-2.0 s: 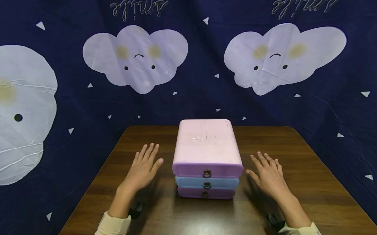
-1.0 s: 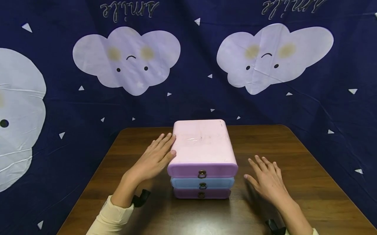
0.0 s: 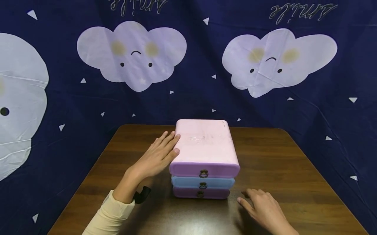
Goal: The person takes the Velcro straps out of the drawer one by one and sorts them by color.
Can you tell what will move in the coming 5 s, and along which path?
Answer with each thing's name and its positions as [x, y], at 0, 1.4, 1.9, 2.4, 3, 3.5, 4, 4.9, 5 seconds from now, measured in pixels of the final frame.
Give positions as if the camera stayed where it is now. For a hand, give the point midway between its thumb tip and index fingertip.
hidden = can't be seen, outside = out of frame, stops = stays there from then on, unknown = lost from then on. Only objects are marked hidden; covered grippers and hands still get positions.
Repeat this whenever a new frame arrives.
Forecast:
purple plastic drawer: [204, 170] [204, 170] [205, 170] [205, 178] [206, 190] [205, 200] [206, 203] stops
right hand: [241, 197] [201, 182] [199, 180] [200, 192] [201, 207] [200, 218] [202, 222] [267, 194] [265, 185]

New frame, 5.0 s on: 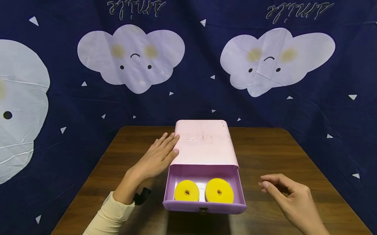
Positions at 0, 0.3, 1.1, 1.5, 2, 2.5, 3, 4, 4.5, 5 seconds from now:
larger yellow Velcro roll: [219, 192] [219, 192] [219, 192] [219, 192] [216, 192] [218, 191] [220, 187] [254, 157] [250, 150] [241, 154]
right hand: [262, 183] [243, 175] [220, 193] [218, 193] [213, 195] [215, 195] [219, 189] [256, 158] [251, 150] [242, 154]

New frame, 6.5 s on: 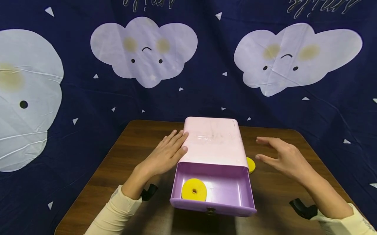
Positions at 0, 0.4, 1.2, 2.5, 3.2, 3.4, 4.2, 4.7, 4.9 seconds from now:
smaller yellow Velcro roll: [194, 191] [194, 191] [194, 191] [197, 189] [226, 170] [242, 163] [271, 157] [267, 165] [267, 166]
right hand: [258, 150] [231, 174] [202, 191] [197, 191] [228, 171] [245, 162] [272, 157] [268, 164] [268, 165]

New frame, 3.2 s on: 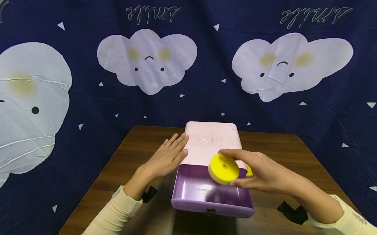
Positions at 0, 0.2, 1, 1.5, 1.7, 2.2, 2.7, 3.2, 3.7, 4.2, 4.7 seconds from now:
smaller yellow Velcro roll: [224, 168] [239, 162] [269, 159] [266, 167] [266, 168] stops
right hand: [226, 170] [242, 162] [270, 159] [267, 167] [268, 168] [265, 171] [267, 171] [250, 219] [220, 232] [208, 224] [207, 221]

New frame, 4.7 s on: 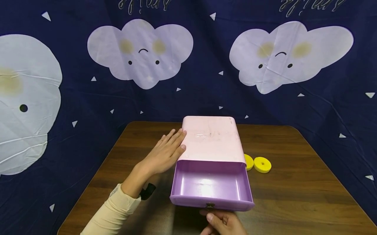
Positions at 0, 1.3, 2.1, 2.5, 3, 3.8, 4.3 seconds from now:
purple plastic drawer: [211, 198] [212, 175] [211, 166] stops
right hand: [205, 216] [206, 187] [205, 177] [204, 176] [214, 182] [210, 187] [203, 186]

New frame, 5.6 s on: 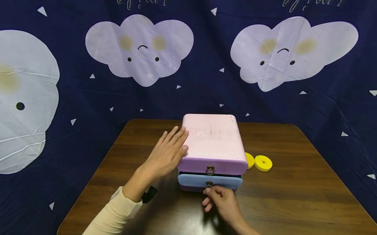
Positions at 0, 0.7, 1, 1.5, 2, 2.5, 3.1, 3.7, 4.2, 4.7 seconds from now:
blue plastic drawer: [210, 181] [210, 197] [209, 202] [211, 210] stops
right hand: [205, 192] [205, 213] [205, 219] [208, 229] [214, 232] [250, 233] [244, 200] [225, 201] [221, 205] [222, 205]

